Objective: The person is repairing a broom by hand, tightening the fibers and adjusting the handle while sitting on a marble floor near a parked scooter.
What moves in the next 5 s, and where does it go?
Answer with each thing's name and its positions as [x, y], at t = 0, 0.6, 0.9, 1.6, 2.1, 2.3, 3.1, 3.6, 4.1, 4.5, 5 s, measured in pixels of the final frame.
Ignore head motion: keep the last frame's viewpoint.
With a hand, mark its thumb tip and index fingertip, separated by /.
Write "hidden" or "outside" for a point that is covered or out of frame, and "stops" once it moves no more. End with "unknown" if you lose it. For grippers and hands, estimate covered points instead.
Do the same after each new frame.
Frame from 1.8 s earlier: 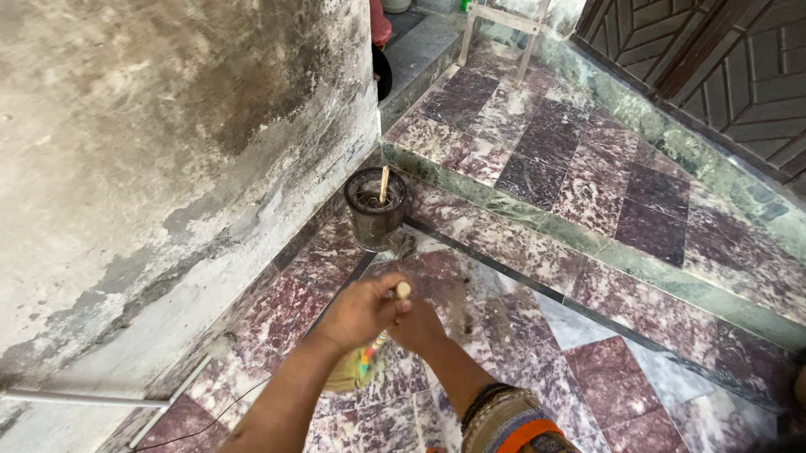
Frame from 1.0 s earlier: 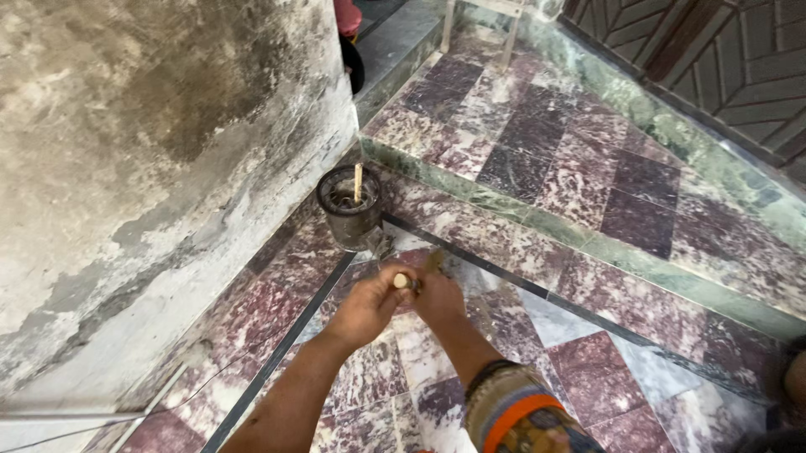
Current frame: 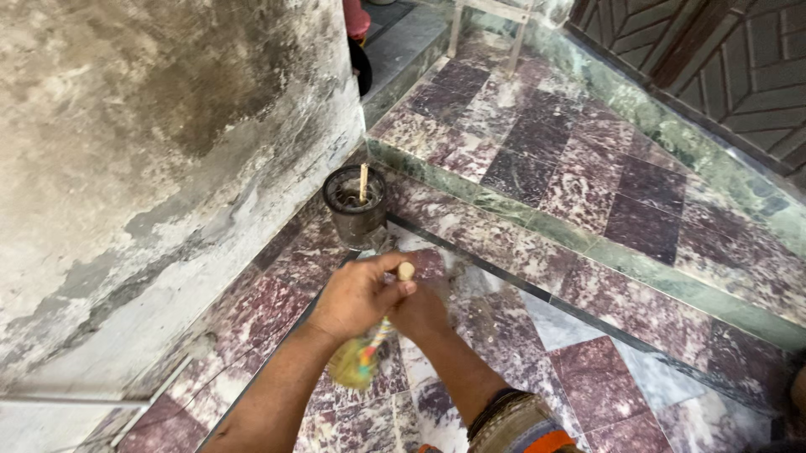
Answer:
straw broom with multicolored handle: [378, 335] [421, 297] [371, 319] [387, 281] [397, 250] [405, 236] [408, 230] [488, 275] [492, 287] [409, 321] [375, 274]
left hand: [415, 287]/[416, 275] [452, 273]/[453, 260] [433, 277]/[436, 256] [471, 249]/[472, 236] [473, 241]/[476, 230] [467, 244]/[471, 235] [486, 248]/[498, 221] [498, 286]/[508, 271] [502, 305]/[514, 292] [464, 300]/[476, 291] [397, 252]/[424, 250]
right hand: [383, 297]/[389, 296] [417, 281]/[428, 272] [391, 284]/[394, 274] [444, 277]/[450, 264] [456, 267]/[466, 259] [453, 264]/[463, 256] [479, 240]/[492, 229] [456, 295]/[464, 284] [480, 287]/[485, 287] [449, 298]/[453, 300] [392, 279]/[408, 280]

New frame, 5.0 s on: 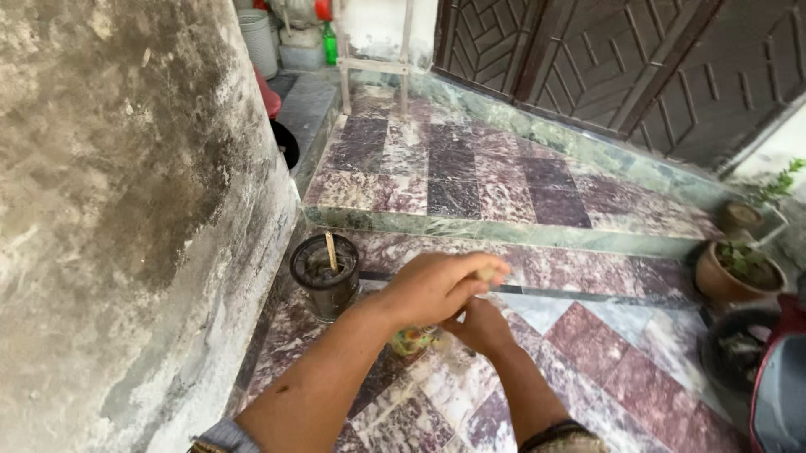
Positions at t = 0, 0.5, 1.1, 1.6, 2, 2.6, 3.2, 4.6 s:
straw broom with multicolored handle: [441, 322] [439, 329] [460, 335] [445, 265] [462, 204] [439, 214] [424, 265] [402, 258]
left hand: [490, 285]/[510, 274] [462, 290]/[467, 277] [450, 267]/[460, 264] [463, 209]/[474, 197] [463, 172]/[471, 164] [448, 150]/[459, 130] [417, 217]/[429, 207] [393, 192]/[404, 184]
right hand: [438, 323]/[448, 318] [444, 310]/[453, 294] [446, 313]/[472, 320] [450, 260]/[460, 253] [444, 211]/[455, 204] [464, 223]/[476, 224] [436, 271]/[445, 280] [421, 263]/[436, 274]

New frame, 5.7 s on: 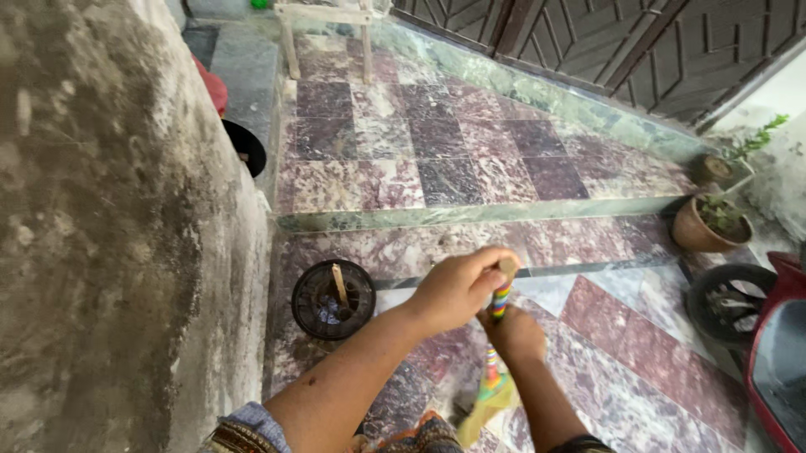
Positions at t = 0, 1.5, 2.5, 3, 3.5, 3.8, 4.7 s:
straw broom with multicolored handle: [494, 346] [571, 358] [575, 201] [552, 262] [487, 248] [536, 257] [548, 258]
left hand: [502, 278]/[515, 262] [583, 326]/[603, 298] [607, 196]/[609, 172] [574, 206]/[577, 187] [560, 254]/[568, 236] [617, 244]/[627, 224] [571, 249]/[579, 230]
right hand: [479, 313]/[500, 323] [567, 344]/[579, 351] [525, 215]/[528, 209] [532, 260]/[545, 262] [489, 259]/[495, 248] [536, 239]/[527, 230] [506, 255]/[508, 243]

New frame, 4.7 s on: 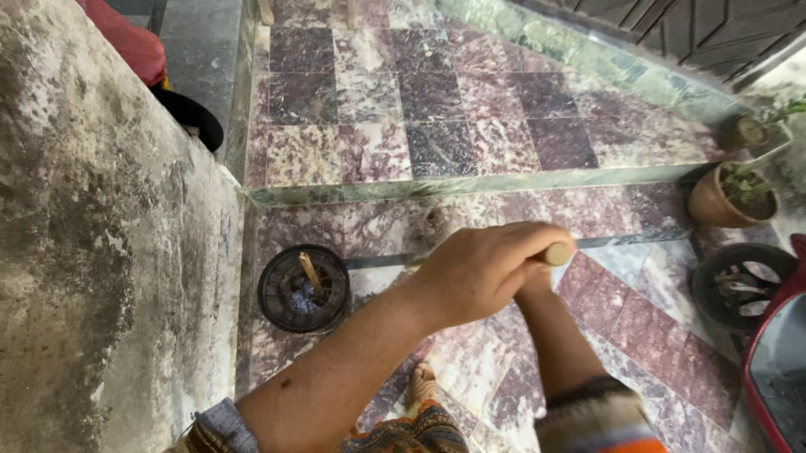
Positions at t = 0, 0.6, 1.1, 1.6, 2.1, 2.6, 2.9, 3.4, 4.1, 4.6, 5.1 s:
straw broom with multicolored handle: [529, 255] [464, 334] [503, 359] outside outside outside outside outside outside outside outside
left hand: [548, 265]/[561, 241] [498, 318]/[503, 307] [495, 435]/[511, 419] outside outside outside outside outside outside outside outside
right hand: [486, 240]/[491, 225] [467, 301]/[477, 294] [446, 314]/[455, 297] outside outside outside outside outside outside outside outside

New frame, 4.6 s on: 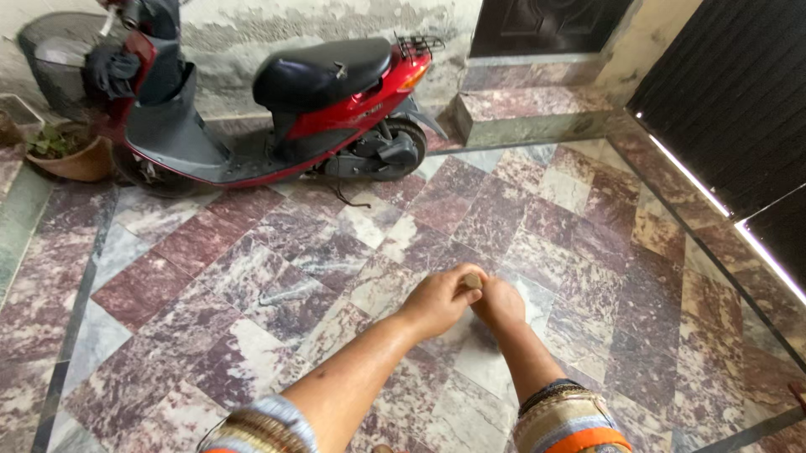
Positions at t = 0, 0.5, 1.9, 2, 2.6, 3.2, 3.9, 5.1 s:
straw broom with multicolored handle: [472, 287] [438, 286] [54, 356] [57, 354] [333, 238] [356, 249] [193, 258] [126, 235]
left hand: [480, 291]/[484, 281] [442, 287]/[441, 277] [145, 293]/[124, 293] [147, 281]/[129, 281] [302, 187]/[300, 195] [345, 222]/[338, 215] [215, 251]/[208, 248] [78, 226]/[85, 219]
right hand: [468, 288]/[478, 291] [430, 289]/[435, 285] [168, 284]/[138, 293] [170, 269]/[148, 277] [318, 222]/[330, 220] [346, 247]/[351, 242] [211, 279]/[212, 276] [159, 243]/[175, 237]

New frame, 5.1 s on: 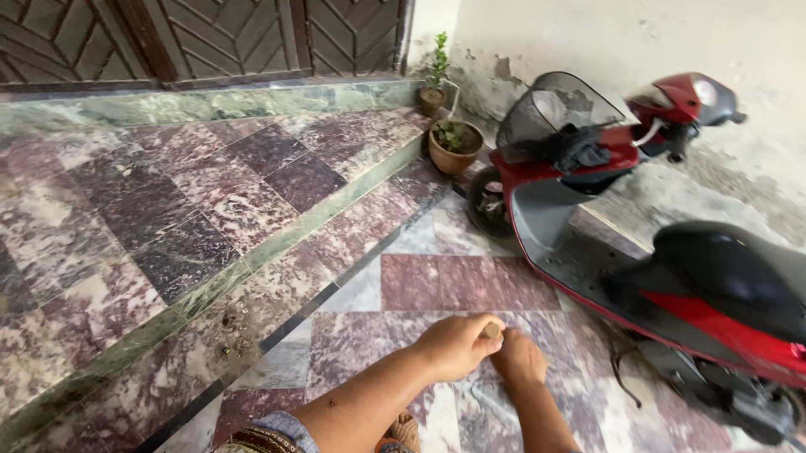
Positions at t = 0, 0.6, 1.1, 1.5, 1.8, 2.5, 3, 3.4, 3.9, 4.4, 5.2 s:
straw broom with multicolored handle: [492, 335] [418, 241] [386, 249] [416, 196] [396, 258] [283, 248] [331, 268] [287, 263] [301, 242] [302, 315] [403, 307]
left hand: [502, 342]/[503, 328] [429, 223]/[420, 220] [410, 211]/[401, 213] [432, 180]/[423, 180] [384, 202]/[369, 198] [323, 229]/[316, 230] [311, 231]/[305, 225] [295, 266]/[293, 268] [306, 246]/[297, 244] [289, 278]/[284, 275] [437, 282]/[433, 263]
right hand: [491, 340]/[500, 339] [404, 250]/[406, 253] [364, 231]/[362, 226] [374, 221]/[375, 209] [374, 243]/[383, 243] [303, 259]/[300, 248] [332, 256]/[340, 254] [291, 284]/[292, 277] [311, 260]/[312, 249] [301, 305]/[299, 294] [384, 295]/[389, 294]

